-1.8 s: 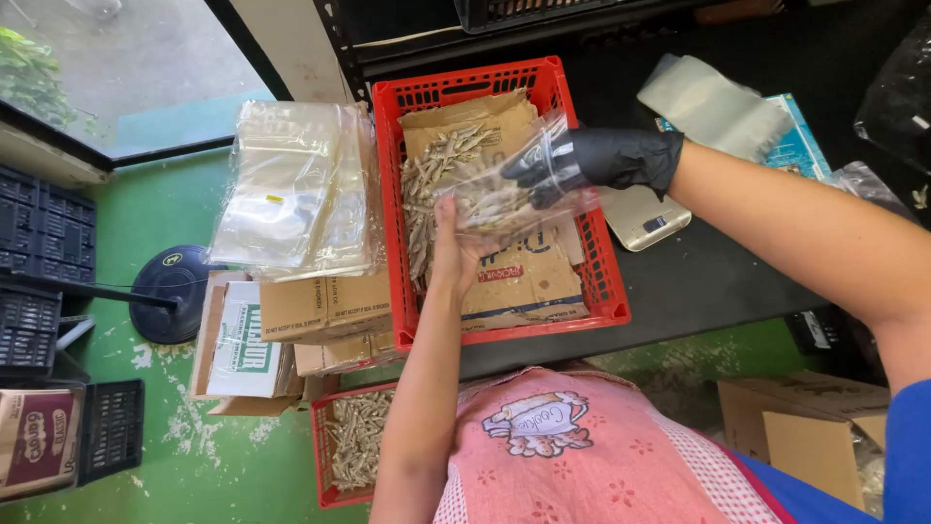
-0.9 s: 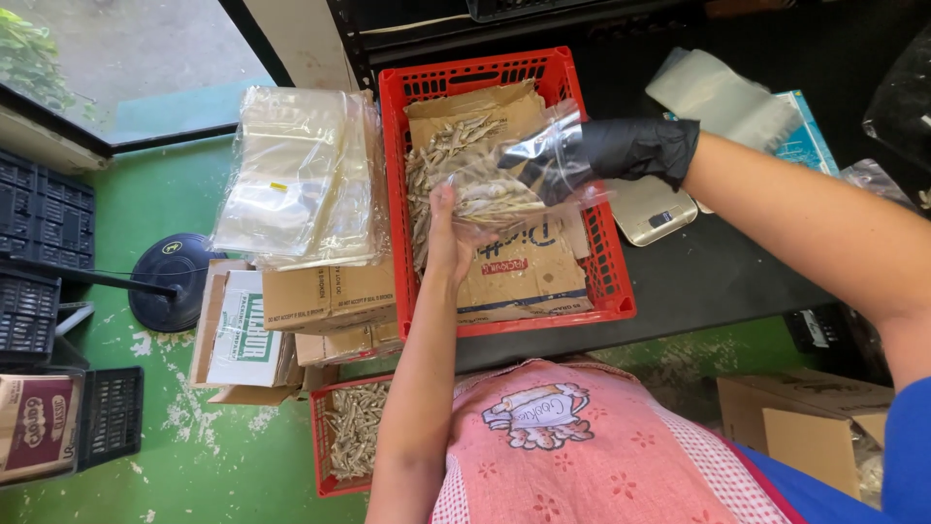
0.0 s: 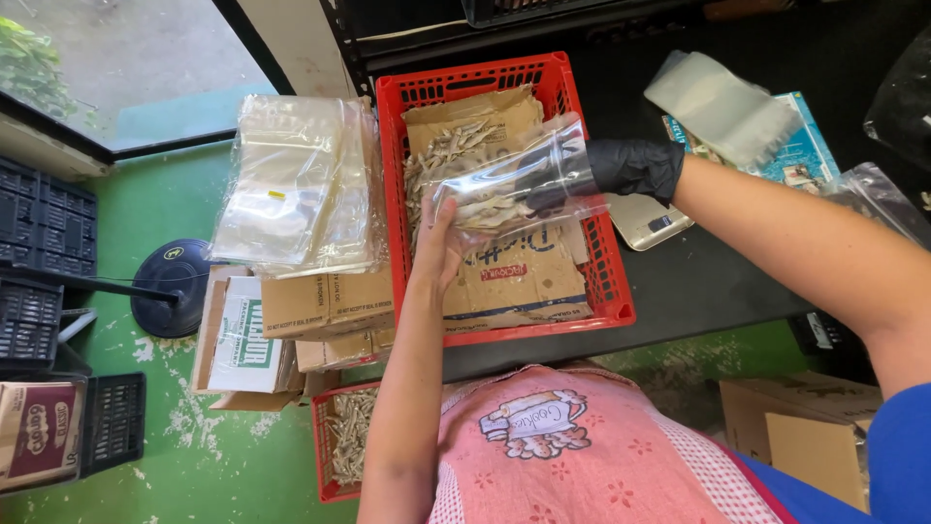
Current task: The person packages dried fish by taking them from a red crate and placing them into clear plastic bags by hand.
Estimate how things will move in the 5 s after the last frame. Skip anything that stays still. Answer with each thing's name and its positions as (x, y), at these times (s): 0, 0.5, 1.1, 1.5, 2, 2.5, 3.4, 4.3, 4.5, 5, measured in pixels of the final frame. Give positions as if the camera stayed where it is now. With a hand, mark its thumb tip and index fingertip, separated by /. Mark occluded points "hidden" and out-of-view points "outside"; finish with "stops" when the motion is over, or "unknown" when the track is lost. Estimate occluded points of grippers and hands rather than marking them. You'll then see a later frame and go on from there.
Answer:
clear zip bag of dried fish: (512, 183) (503, 180) (446, 162) (443, 161) (439, 155) (437, 152) (437, 151) (476, 176) (486, 176) (489, 184)
handful of dried fish: hidden hidden hidden hidden hidden hidden (514, 179) (537, 168) (541, 173) (534, 170)
left hand: (449, 198)/(444, 186) (463, 206)/(441, 184) (409, 206)/(390, 200) (404, 209)/(386, 203) (399, 205)/(385, 202) (394, 207)/(377, 201) (393, 192)/(382, 187) (445, 207)/(411, 193) (451, 208)/(418, 193) (458, 213)/(427, 193)
right hand: (555, 157)/(533, 162) (527, 176)/(514, 174) (490, 229)/(479, 221) (480, 235)/(469, 232) (468, 232)/(460, 220) (447, 208)/(444, 197) (496, 187)/(492, 171) (582, 182)/(563, 163) (588, 182)/(576, 174) (563, 189)/(550, 178)

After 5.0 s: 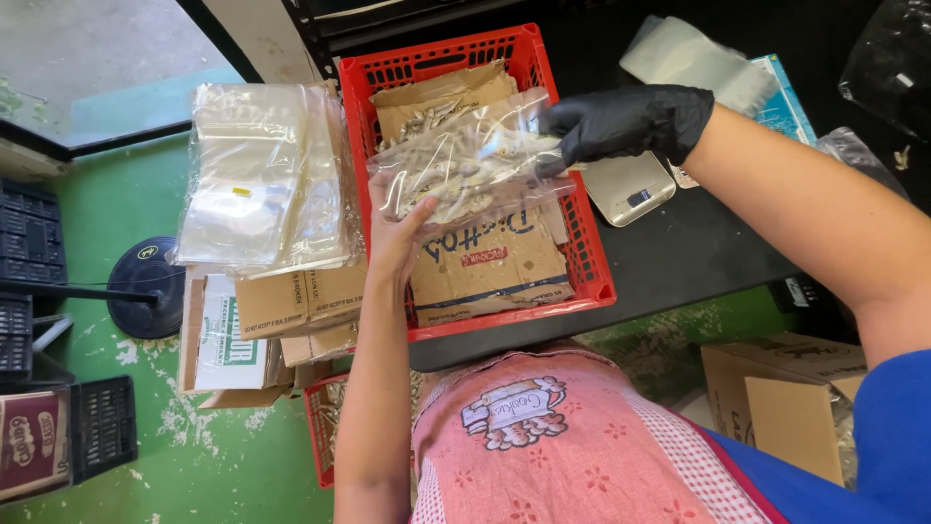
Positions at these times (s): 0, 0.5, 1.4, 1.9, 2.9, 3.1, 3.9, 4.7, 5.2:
clear zip bag of dried fish: (465, 166) (487, 165) (500, 177) (505, 190) (488, 193) (433, 175) (413, 155) (420, 152) (417, 148)
handful of dried fish: (512, 148) (494, 159) (490, 175) (486, 191) hidden hidden hidden hidden hidden
left hand: (435, 200)/(401, 179) (452, 204)/(415, 180) (460, 219)/(421, 186) (465, 224)/(426, 181) (445, 221)/(410, 192) (393, 220)/(354, 191) (370, 206)/(336, 197) stops
right hand: (543, 168)/(529, 157) (528, 177)/(510, 148) (523, 179)/(497, 155) (526, 173)/(518, 183) (506, 186)/(476, 173) (526, 137)/(498, 130) (447, 190)/(458, 176) (487, 207)/(492, 208) (489, 204)/(498, 194)

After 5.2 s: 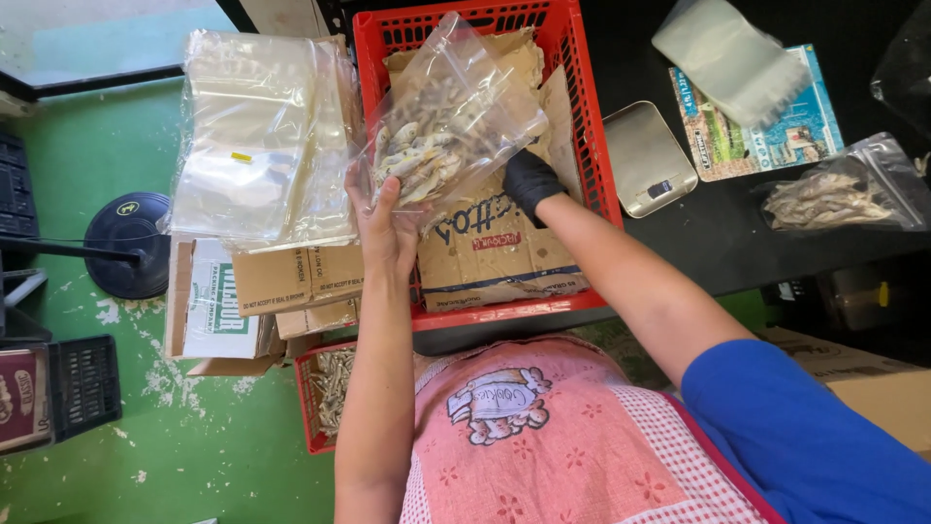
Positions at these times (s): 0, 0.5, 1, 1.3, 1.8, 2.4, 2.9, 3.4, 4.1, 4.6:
clear zip bag of dried fish: (448, 119) (428, 114) (416, 112) (405, 117) (407, 117) (418, 136) (449, 154) (477, 158) (490, 157) (495, 147)
handful of dried fish: hidden (521, 145) hidden hidden hidden (485, 134) (557, 114) (552, 123) (557, 140) (525, 135)
left hand: (395, 176)/(359, 164) (371, 175)/(336, 166) (363, 176)/(329, 167) (353, 182)/(319, 172) (356, 183)/(320, 173) (360, 193)/(323, 181) (399, 194)/(357, 171) (433, 199)/(369, 161) (458, 189)/(394, 149) (460, 191)/(407, 166)
right hand: (508, 181)/(516, 171) (516, 153)/(532, 153) (479, 165)/(491, 139) (463, 179)/(471, 136) (452, 169)/(448, 145) (492, 155)/(483, 143) (569, 132)/(555, 125) (600, 128)/(572, 93) (563, 159)/(566, 168) (551, 135)/(537, 140)

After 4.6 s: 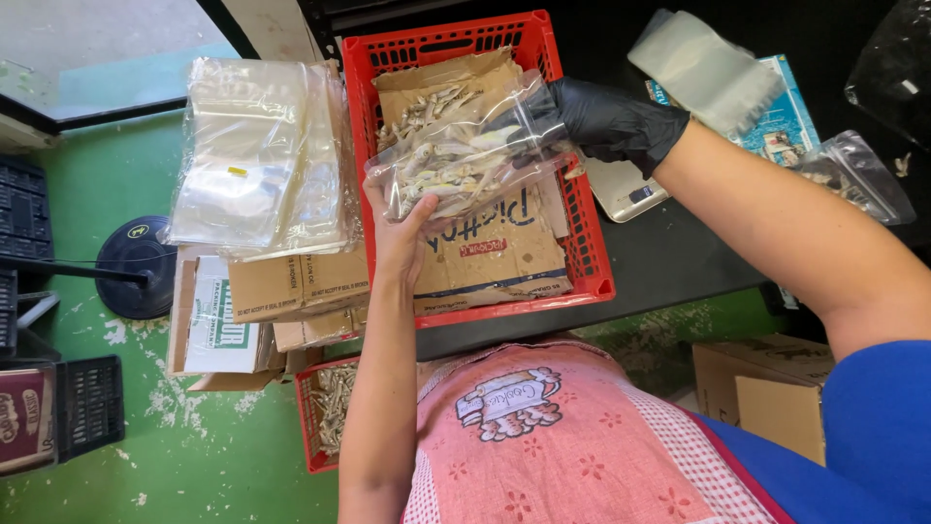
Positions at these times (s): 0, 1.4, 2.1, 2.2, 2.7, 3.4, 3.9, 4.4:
clear zip bag of dried fish: (468, 154) (472, 165) (450, 165) (443, 161) (427, 145) (407, 147) (396, 142) (356, 170)
handful of dried fish: (495, 143) (472, 165) hidden hidden hidden hidden hidden hidden
left hand: (436, 196)/(387, 175) (425, 201)/(387, 176) (414, 201)/(376, 183) (405, 199)/(369, 179) (381, 187)/(346, 174) (357, 195)/(322, 182) (347, 196)/(312, 181) (314, 227)/(278, 218)
right hand: (518, 141)/(507, 147) (504, 161)/(503, 144) (524, 116)/(524, 114) (524, 167)/(520, 160) (473, 211)/(473, 195) (439, 230)/(428, 218) (421, 210)/(414, 206) (390, 224)/(373, 214)

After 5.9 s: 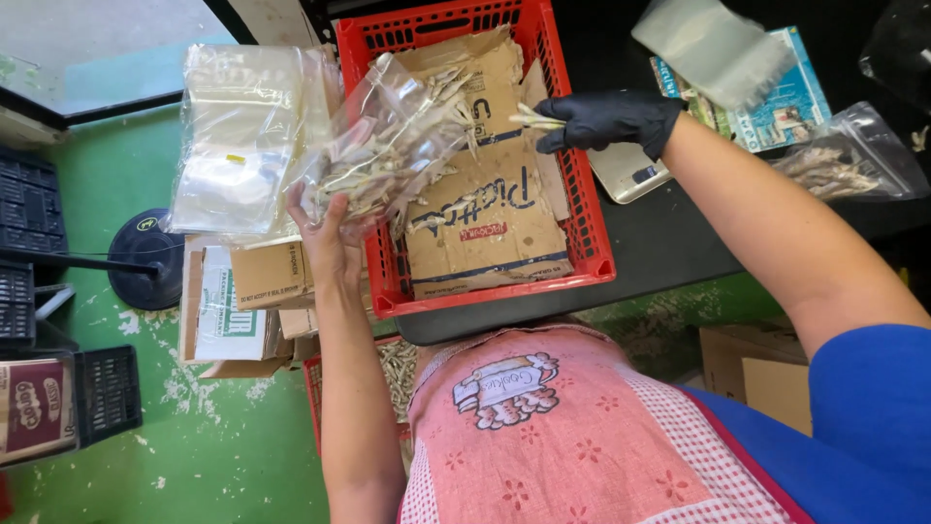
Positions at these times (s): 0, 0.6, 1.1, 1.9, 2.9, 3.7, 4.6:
clear zip bag of dried fish: (381, 146) (418, 170) (441, 164) (465, 157) (481, 154) (480, 140) (511, 123)
few dried fish: (535, 118) (490, 146) (461, 149) (491, 146) hidden hidden hidden
left hand: (345, 196)/(303, 183) (389, 204)/(344, 171) (405, 194)/(362, 160) (437, 187)/(389, 156) (441, 184)/(390, 150) (440, 176)/(393, 141) (463, 149)/(431, 115)
right hand: (539, 149)/(538, 139) (508, 150)/(502, 141) (503, 166)/(470, 142) (517, 149)/(497, 141) (526, 129)/(518, 117) (526, 112)/(519, 96) (567, 142)/(550, 100)

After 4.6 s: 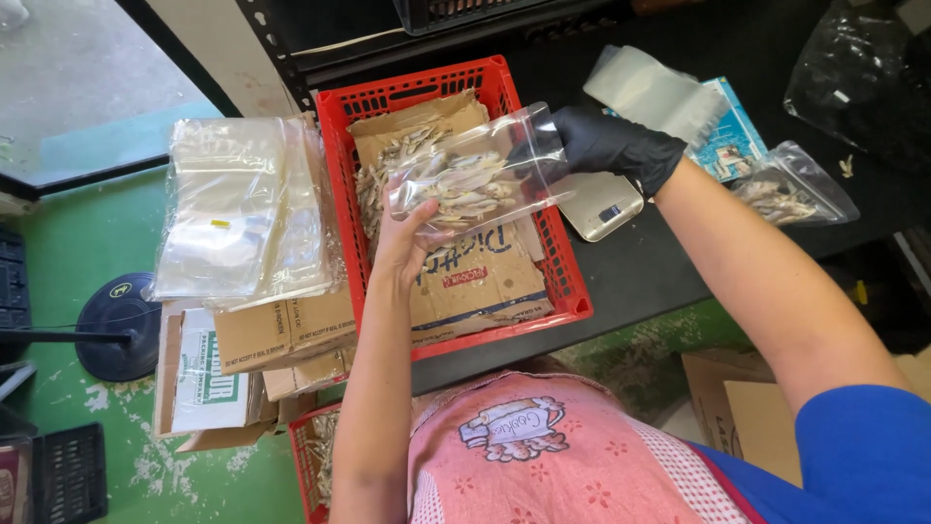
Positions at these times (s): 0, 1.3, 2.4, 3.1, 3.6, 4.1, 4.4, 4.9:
clear zip bag of dried fish: (480, 175) (589, 147) stops
left hand: (437, 203)/(405, 173) (415, 224)/(389, 210) (380, 251)/(368, 237) (368, 244)/(353, 230) (361, 246)/(349, 232) stops
right hand: (532, 192)/(513, 156) (474, 193)/(475, 194) (407, 278)/(408, 274) (387, 248)/(383, 240) (420, 226)/(406, 202) (417, 224)/(411, 206) (430, 234)/(406, 199) (425, 246)/(414, 201)

